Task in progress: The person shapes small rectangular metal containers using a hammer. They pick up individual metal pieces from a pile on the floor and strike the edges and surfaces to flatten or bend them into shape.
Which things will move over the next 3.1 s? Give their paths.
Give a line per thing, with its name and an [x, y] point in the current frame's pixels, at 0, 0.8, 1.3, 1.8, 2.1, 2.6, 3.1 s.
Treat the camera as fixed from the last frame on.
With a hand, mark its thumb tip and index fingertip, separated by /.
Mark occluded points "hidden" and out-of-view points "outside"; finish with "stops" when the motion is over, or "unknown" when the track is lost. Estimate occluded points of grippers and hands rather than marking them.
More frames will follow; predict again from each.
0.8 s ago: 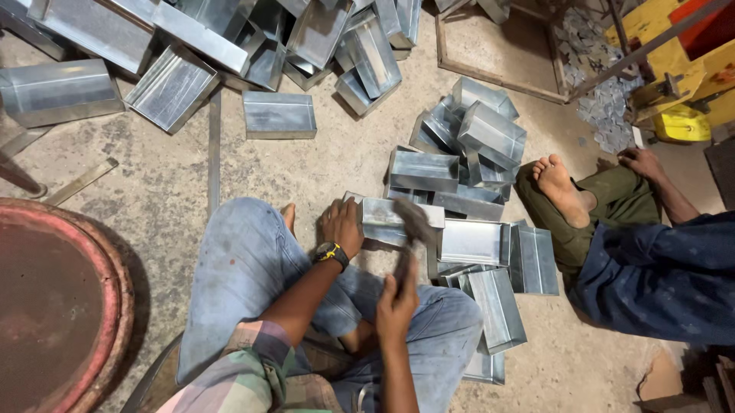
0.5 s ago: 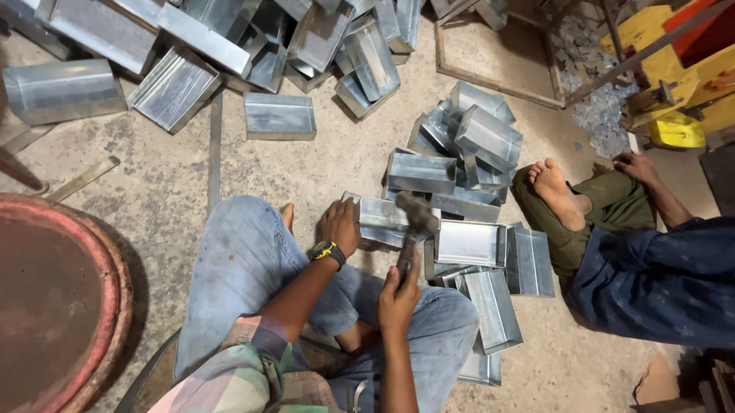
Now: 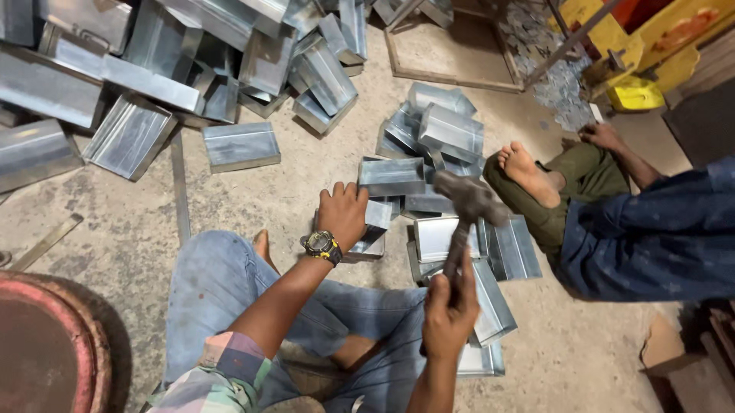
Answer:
ball-peen hammer: [462, 233] [537, 274] [414, 249] [497, 265] [491, 275] [400, 249] [433, 214]
rectangular sheet-metal container: [365, 218] [351, 228] [350, 225] [388, 222] [396, 230] stops
left hand: [357, 206]/[360, 198] [349, 234]/[353, 217] [346, 224]/[350, 215] [357, 244]/[352, 226] [361, 248]/[357, 233] stops
right hand: [436, 276]/[460, 249] [483, 299]/[532, 285] [410, 287]/[425, 261] [462, 306]/[497, 281] [441, 300]/[477, 286] [412, 289]/[425, 258] [421, 261]/[436, 224]

